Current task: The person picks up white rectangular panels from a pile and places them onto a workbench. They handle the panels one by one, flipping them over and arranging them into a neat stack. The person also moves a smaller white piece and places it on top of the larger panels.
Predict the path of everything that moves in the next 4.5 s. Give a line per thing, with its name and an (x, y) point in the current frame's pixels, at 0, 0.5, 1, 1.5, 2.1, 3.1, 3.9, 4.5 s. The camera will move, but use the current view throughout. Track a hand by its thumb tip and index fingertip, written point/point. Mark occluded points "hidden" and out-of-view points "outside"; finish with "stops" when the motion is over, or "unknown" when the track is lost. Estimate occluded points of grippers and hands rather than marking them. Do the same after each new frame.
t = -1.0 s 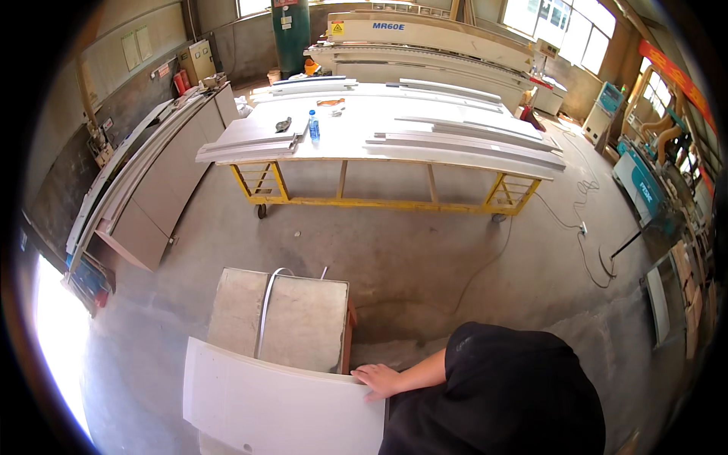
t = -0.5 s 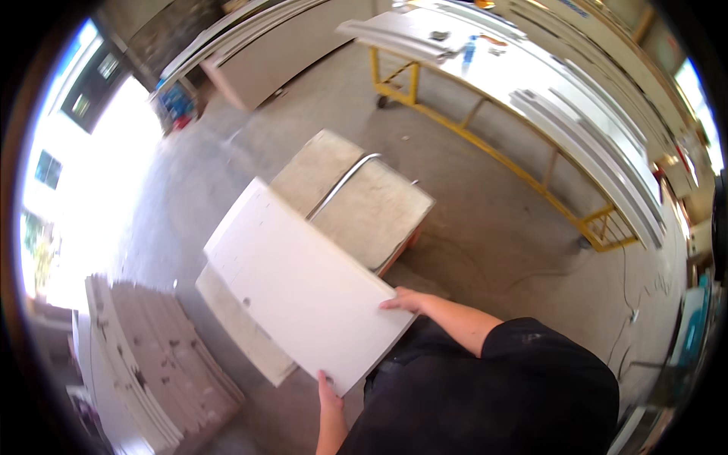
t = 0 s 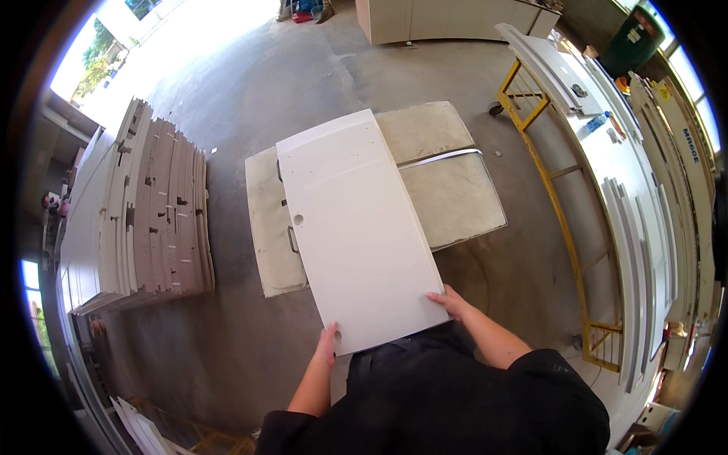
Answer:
left hand: (333, 323)/(336, 323) (334, 327)/(328, 323) (336, 336)/(331, 329) (332, 335)/(326, 328) (328, 333)/(323, 325) (369, 290)/(354, 284) (342, 337)/(320, 334) (350, 336)/(341, 326)
right hand: (427, 296)/(432, 289) (431, 299)/(437, 275) (429, 301)/(436, 289) (421, 310)/(440, 290) (428, 315)/(437, 309) (424, 312)/(426, 307) (427, 317)/(433, 309) (449, 288)/(451, 282)

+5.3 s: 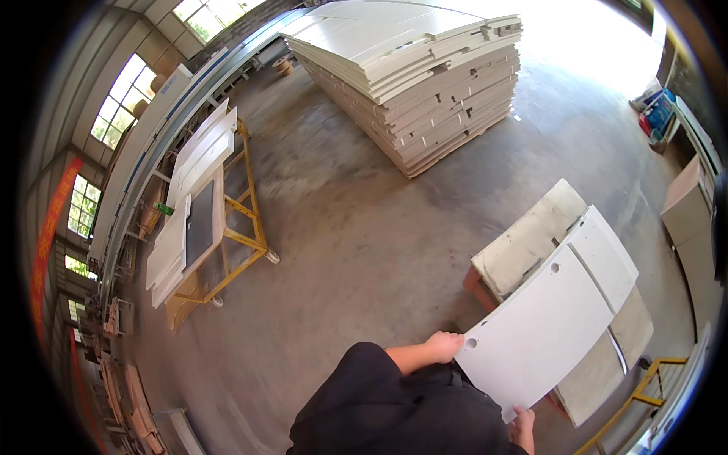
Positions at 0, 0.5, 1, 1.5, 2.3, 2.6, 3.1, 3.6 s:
small white board with drilled holes: (602, 265) (602, 265) (602, 265) (602, 265) (603, 262) (603, 261) (603, 259) (589, 273)
left hand: (450, 352)/(455, 343) (441, 357)/(445, 343) (473, 334)/(467, 324) (539, 320)/(548, 297) (537, 325)/(546, 301) unknown
right hand: (517, 407)/(516, 405) (516, 402)/(528, 404) (524, 389)/(539, 391) (592, 311)/(604, 299) unknown

